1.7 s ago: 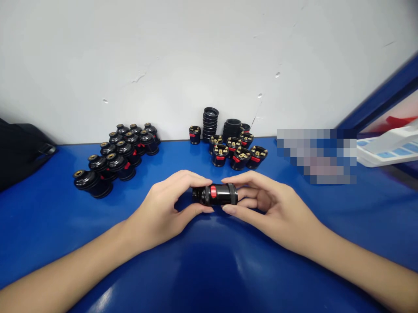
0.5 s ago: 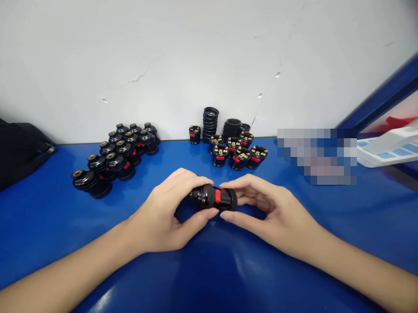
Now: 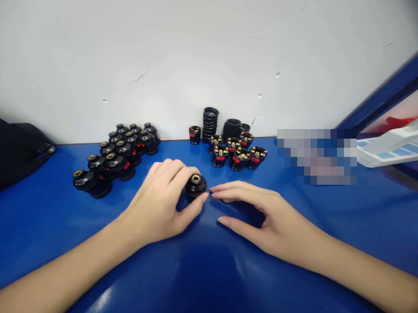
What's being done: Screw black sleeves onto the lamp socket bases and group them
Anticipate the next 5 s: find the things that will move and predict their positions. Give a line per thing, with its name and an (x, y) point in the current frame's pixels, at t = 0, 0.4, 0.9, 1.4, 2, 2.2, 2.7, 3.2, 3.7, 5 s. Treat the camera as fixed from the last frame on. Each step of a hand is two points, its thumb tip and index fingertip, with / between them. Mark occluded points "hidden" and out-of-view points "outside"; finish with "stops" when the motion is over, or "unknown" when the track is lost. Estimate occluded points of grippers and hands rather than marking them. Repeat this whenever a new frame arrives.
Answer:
assembled black lamp socket with red switch: (197, 187) (160, 158) (147, 151) (143, 151) stops
lamp socket base with brass terminals: (219, 155) (219, 155) (219, 155) (219, 155) (219, 155) (218, 155) (207, 171) (203, 177) stops
left hand: (201, 191)/(199, 181) (163, 159)/(159, 144) (152, 155)/(156, 140) (189, 191)/(196, 169) (190, 192)/(195, 171) (190, 191)/(197, 171) (190, 192)/(195, 169) (191, 193)/(196, 172) stops
right hand: (221, 215)/(211, 199) (222, 216)/(212, 201) (223, 216)/(211, 203) (222, 216)/(211, 201) (230, 186)/(217, 154) (221, 175)/(210, 145) (213, 193)/(198, 167) (207, 181)/(196, 160) (204, 139)/(202, 121) (229, 158)/(223, 148)

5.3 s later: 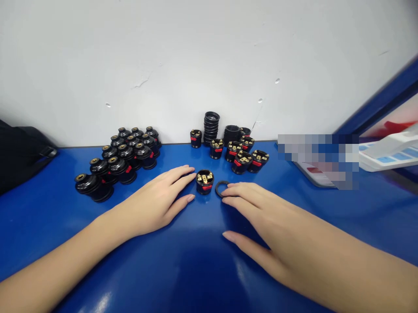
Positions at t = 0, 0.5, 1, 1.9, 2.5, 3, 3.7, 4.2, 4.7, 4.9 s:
lamp socket base with brass terminals: (204, 182) (204, 182) (209, 196) (204, 190) (209, 198) (208, 197) (208, 198) (209, 199) (209, 198) (209, 201)
black threaded ring sleeve: (222, 189) (223, 190) (222, 191) (221, 193) (224, 199) stops
left hand: (192, 197)/(197, 176) (192, 197)/(201, 180) (202, 206)/(219, 180) (209, 201)/(207, 185) (215, 188)/(213, 203) (213, 208)/(210, 187) (205, 202)/(211, 183) (203, 195)/(207, 177) (211, 206)/(211, 175) (204, 197)/(212, 181)
right hand: (226, 227)/(221, 212) (222, 210)/(213, 181) (231, 198)/(214, 192) (226, 204)/(218, 189) (231, 204)/(223, 206) (227, 209)/(220, 196) stops

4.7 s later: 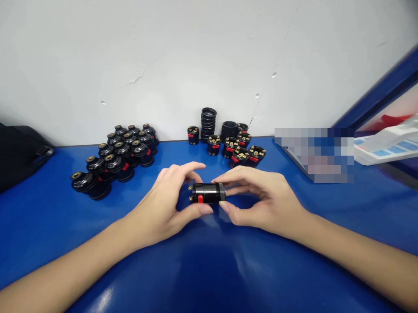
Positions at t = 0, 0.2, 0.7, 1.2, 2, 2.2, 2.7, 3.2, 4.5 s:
left hand: (207, 202)/(207, 170) (200, 192)/(208, 177) (200, 192)/(204, 176) (206, 201)/(205, 170) (201, 198)/(205, 171) (205, 203)/(203, 166) (205, 203)/(204, 169) (207, 207)/(203, 169) (199, 190)/(204, 174)

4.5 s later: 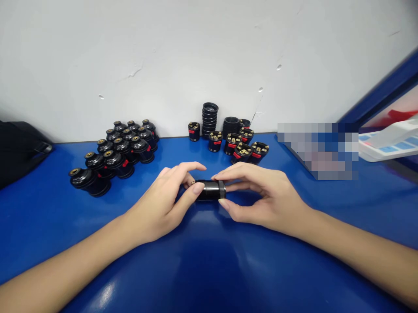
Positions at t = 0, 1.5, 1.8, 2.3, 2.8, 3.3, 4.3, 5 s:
black threaded ring sleeve: (221, 190) (222, 192) (223, 191) (222, 186) (207, 200) (209, 201) (210, 201) (214, 201)
black domed socket cap: (210, 107) (210, 107) (210, 107) (210, 107) (210, 107) (210, 107) (209, 106) (196, 129)
left hand: (200, 187)/(205, 171) (205, 201)/(197, 185) (207, 202)/(191, 196) (206, 200)/(208, 180) (207, 201)/(210, 184) (210, 205)/(204, 191) (208, 202)/(209, 181) (195, 172)/(193, 154)
right hand: (222, 202)/(215, 187) (221, 203)/(215, 186) (221, 205)/(219, 185) (219, 193)/(217, 180) (221, 191)/(209, 191) (236, 161)/(222, 161) (215, 112)/(210, 118) (206, 128)/(207, 136)

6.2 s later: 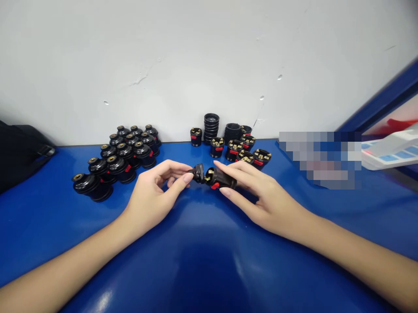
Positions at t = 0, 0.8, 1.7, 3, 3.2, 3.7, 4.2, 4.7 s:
lamp socket base with brass terminals: (219, 179) (216, 185) (213, 186) (213, 188) (214, 188) (214, 186) (215, 188) (201, 190)
black threaded ring sleeve: (233, 184) (230, 186) (227, 185) (227, 187) (228, 187) (228, 185) (228, 187) (198, 199)
black domed socket cap: (199, 173) (201, 185) (196, 186) (198, 187) (198, 187) (198, 185) (199, 187) (202, 180)
left hand: (195, 173)/(192, 172) (204, 183)/(203, 176) (207, 198)/(205, 170) (202, 192)/(205, 173) (202, 193)/(206, 177) (206, 195)/(204, 176) (203, 197)/(205, 179) (202, 193)/(206, 176)
right hand: (223, 189)/(211, 169) (223, 195)/(218, 182) (219, 197)/(215, 180) (220, 199)/(216, 180) (221, 200)/(217, 182) (220, 196)/(216, 180) (220, 199)/(214, 184) (215, 207)/(204, 191)

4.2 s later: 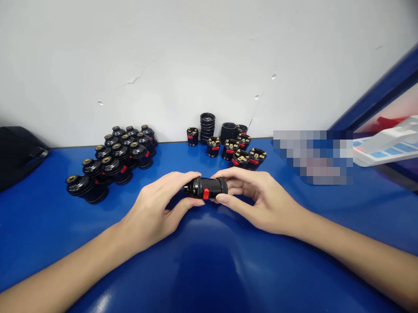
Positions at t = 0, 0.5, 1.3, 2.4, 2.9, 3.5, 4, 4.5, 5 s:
lamp socket base with brass terminals: (210, 188) (196, 190) (173, 152) (159, 139) stops
black threaded ring sleeve: (223, 186) (194, 199) hidden (161, 146) stops
black domed socket cap: (194, 187) (197, 180) (171, 142) (157, 130) stops
lamp socket base with brass terminals: (240, 160) (240, 160) (240, 160) (240, 160) (236, 162) (222, 173) (210, 183) (208, 186) (206, 189)
left hand: (199, 197)/(201, 178) (198, 192)/(202, 176) (189, 185)/(190, 162) (188, 182)/(178, 158) (189, 177)/(179, 155) (191, 185)/(192, 167) (199, 197)/(199, 166) (202, 198)/(210, 175) (203, 199)/(207, 179)
right hand: (216, 198)/(211, 184) (212, 207)/(200, 191) (215, 204)/(203, 191) (216, 202)/(206, 189) (229, 178)/(231, 152) (224, 189)/(217, 168) (231, 188)/(213, 166) (226, 144)/(223, 135) (219, 140)/(225, 137)

